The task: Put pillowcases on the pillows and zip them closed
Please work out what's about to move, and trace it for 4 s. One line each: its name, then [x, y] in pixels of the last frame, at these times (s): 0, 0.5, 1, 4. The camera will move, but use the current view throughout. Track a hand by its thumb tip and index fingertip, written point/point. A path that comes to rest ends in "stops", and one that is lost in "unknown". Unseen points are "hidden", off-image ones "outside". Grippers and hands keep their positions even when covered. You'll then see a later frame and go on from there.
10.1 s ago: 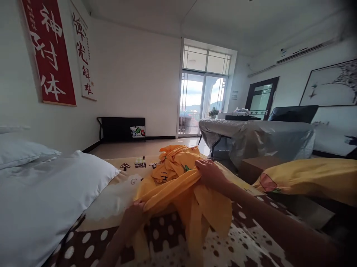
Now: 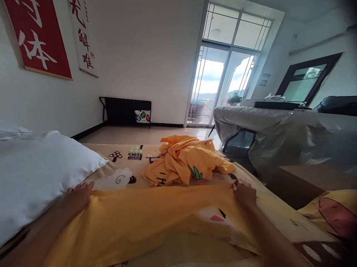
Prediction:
yellow pillowcase: [162, 224] [163, 233] stops
left hand: [88, 188]/[93, 187] [152, 214]/[154, 203] [85, 218]/[94, 209] [143, 208]/[150, 198]
right hand: [235, 182]/[235, 181] [172, 211]/[167, 200] unknown

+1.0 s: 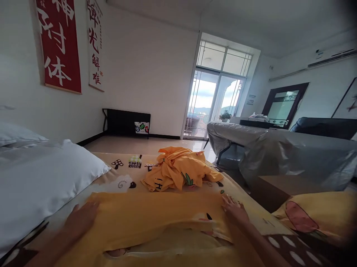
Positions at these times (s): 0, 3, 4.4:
yellow pillowcase: [159, 228] [161, 228] [154, 253]
left hand: [96, 212]/[102, 207] [144, 206]/[149, 200] outside

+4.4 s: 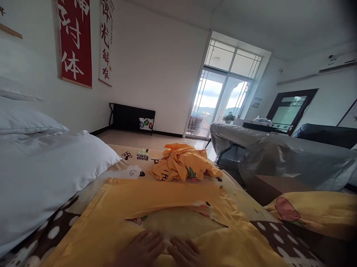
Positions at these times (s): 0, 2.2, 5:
yellow pillowcase: [165, 222] [166, 220] outside
white pillow with dark side band: [47, 177] [47, 177] [203, 206]
left hand: [160, 263]/[170, 244] [150, 203]/[153, 196] outside
right hand: outside/[166, 246] [172, 200]/[169, 195] unknown

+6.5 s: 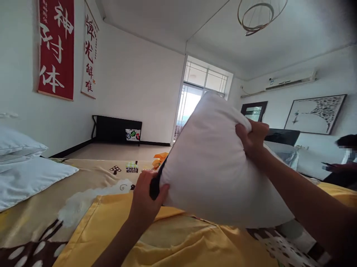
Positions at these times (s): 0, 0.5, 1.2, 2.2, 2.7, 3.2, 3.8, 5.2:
yellow pillowcase: [165, 241] [165, 241] [165, 241] hidden outside outside [157, 264] [157, 264]
white pillow with dark side band: [218, 167] [198, 184] [212, 180] [189, 200] [200, 202] [193, 199] [190, 196] [192, 195]
left hand: [163, 183]/[160, 179] [145, 198]/[142, 205] [156, 203]/[157, 188] unknown
right hand: [233, 126]/[247, 137] [194, 144]/[202, 149] unknown

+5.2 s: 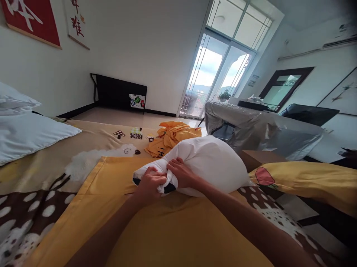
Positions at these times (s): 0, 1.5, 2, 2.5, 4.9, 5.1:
yellow pillowcase: [162, 222] [137, 215] [134, 212] [152, 216] [178, 264] [173, 244]
white pillow with dark side band: [201, 167] [213, 186] [212, 183] [218, 181] hidden [234, 179]
left hand: [162, 188]/[164, 190] [149, 183]/[152, 183] [145, 180]/[147, 180] [143, 188]/[151, 178] [188, 187]/[188, 185] [191, 216]/[192, 210]
right hand: [170, 181]/[169, 173] [192, 179]/[179, 174] [178, 181]/[168, 173] [201, 167]/[185, 153] unknown

